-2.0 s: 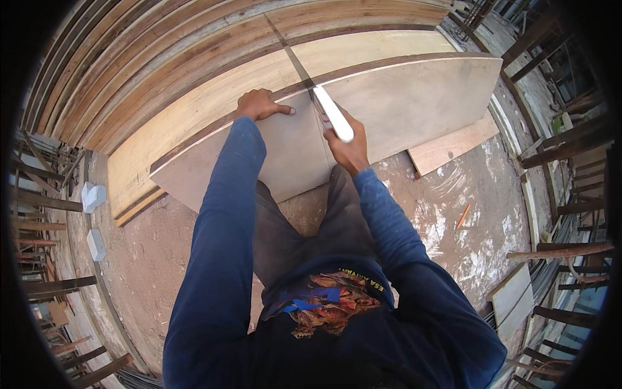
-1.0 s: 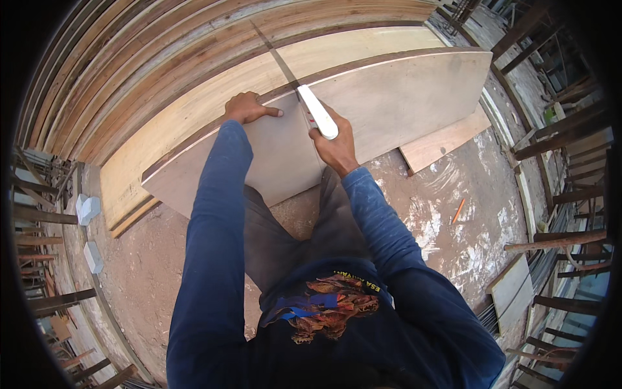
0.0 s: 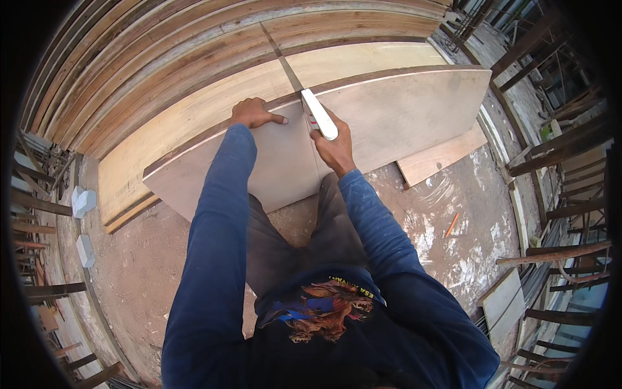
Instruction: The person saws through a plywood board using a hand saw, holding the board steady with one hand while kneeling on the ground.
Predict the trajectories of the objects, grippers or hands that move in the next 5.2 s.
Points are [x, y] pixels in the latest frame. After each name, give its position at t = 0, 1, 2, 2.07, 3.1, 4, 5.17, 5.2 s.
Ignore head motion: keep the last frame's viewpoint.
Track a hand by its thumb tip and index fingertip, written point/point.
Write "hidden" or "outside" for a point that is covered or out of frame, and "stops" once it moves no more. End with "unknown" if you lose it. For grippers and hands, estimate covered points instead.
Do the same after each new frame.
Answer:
hand saw with white handle: [299, 89] [303, 91] [349, 190] [337, 156] [320, 107] [331, 166] [305, 90] [306, 98]
left hand: [285, 123]/[265, 111] [292, 122]/[272, 100] [292, 124]/[277, 103] [295, 126]/[280, 104] [301, 124]/[285, 102] [293, 123]/[277, 99] stops
right hand: [317, 130]/[317, 103] [299, 131]/[311, 106] [364, 228]/[369, 205] [355, 201]/[359, 178] [343, 161]/[346, 145] [347, 204]/[352, 180] [310, 138]/[318, 113] [311, 150]/[319, 123]

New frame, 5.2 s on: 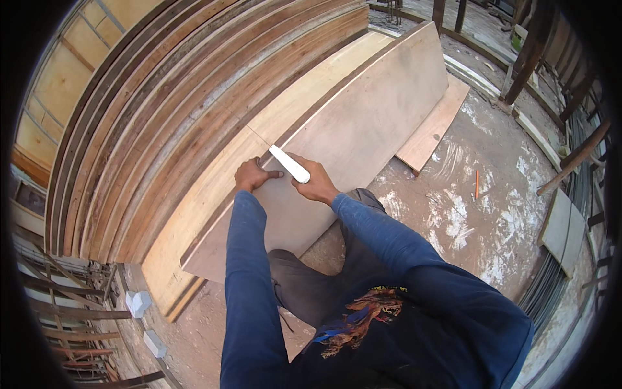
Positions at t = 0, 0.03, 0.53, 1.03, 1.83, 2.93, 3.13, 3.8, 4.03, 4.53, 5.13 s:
hand saw with white handle: [271, 147] [275, 152] [285, 152] [288, 155] [344, 217] [349, 215] [285, 156] [329, 201] [336, 207] [292, 169] [299, 172]
right hand: [295, 183]/[291, 159] [300, 192]/[296, 167] [322, 190]/[313, 169] [320, 188]/[315, 173] [373, 249]/[368, 226] [375, 244]/[368, 222] [320, 190]/[316, 174] [363, 235]/[358, 214] [369, 240]/[363, 218] [317, 204]/[315, 179] [322, 203]/[320, 182]

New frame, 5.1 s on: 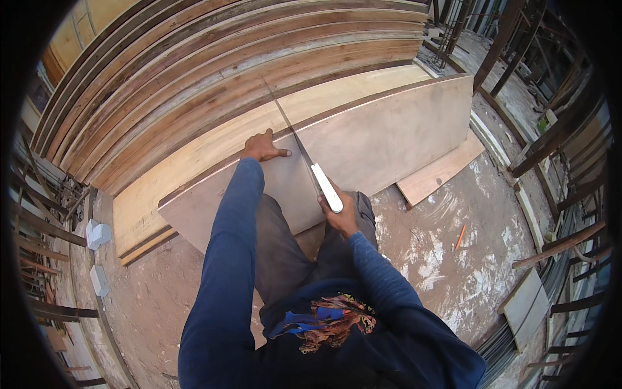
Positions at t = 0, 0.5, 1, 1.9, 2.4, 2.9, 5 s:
hand saw with white handle: [309, 160] [300, 153] [305, 159] [336, 208] [306, 152] [305, 140] [307, 161]
right hand: [320, 198]/[325, 177] [315, 190]/[317, 168] [317, 194]/[320, 174] [360, 259]/[362, 233] [326, 193]/[326, 171] [323, 187]/[324, 163] [324, 194]/[326, 178]

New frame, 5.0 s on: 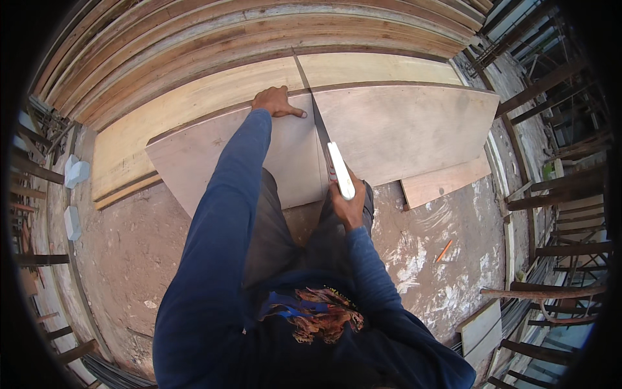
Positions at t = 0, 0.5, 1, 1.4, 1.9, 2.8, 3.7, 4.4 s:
hand saw with white handle: [325, 139] [324, 143] [311, 105] [322, 123] [326, 124] [340, 203] [327, 180] [335, 192]
right hand: [334, 182]/[340, 164] [337, 194]/[343, 171] [322, 145]/[327, 122] [327, 169]/[335, 145] [333, 177]/[339, 153] [346, 243]/[352, 221] [339, 229]/[346, 204] [343, 239]/[349, 216]

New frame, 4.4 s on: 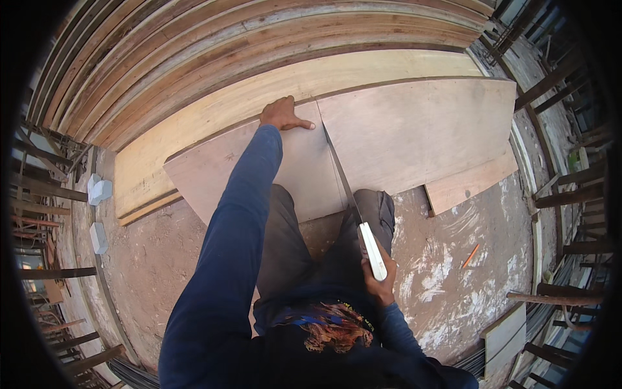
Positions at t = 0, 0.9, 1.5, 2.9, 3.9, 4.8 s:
hand saw with white handle: [354, 207] [354, 212] [359, 227] [349, 194] [344, 178] [340, 148]
right hand: [363, 255]/[369, 231] [365, 257]/[371, 234] [370, 274]/[376, 251] [360, 235]/[365, 212] [354, 223]/[360, 203] [351, 192]/[353, 177]

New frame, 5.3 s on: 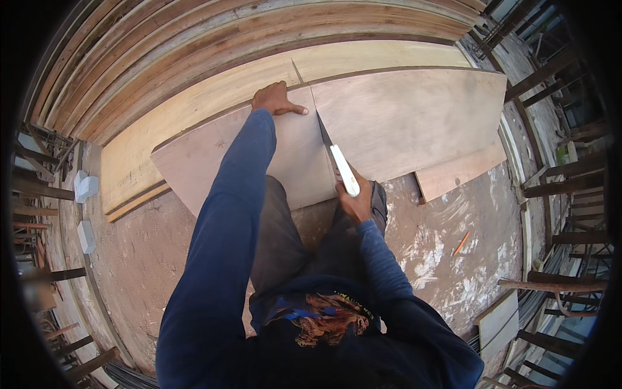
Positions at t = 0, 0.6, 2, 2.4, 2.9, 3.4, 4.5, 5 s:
hand saw with white handle: [328, 144] [328, 141] [357, 223] [344, 196] [326, 144] [359, 234] stops
right hand: [343, 193]/[347, 175] [340, 180]/[343, 158] [367, 260]/[371, 237] [356, 235]/[360, 215] [338, 178]/[339, 156] [369, 277]/[373, 253] [371, 266]/[375, 243] [371, 267]/[374, 245]

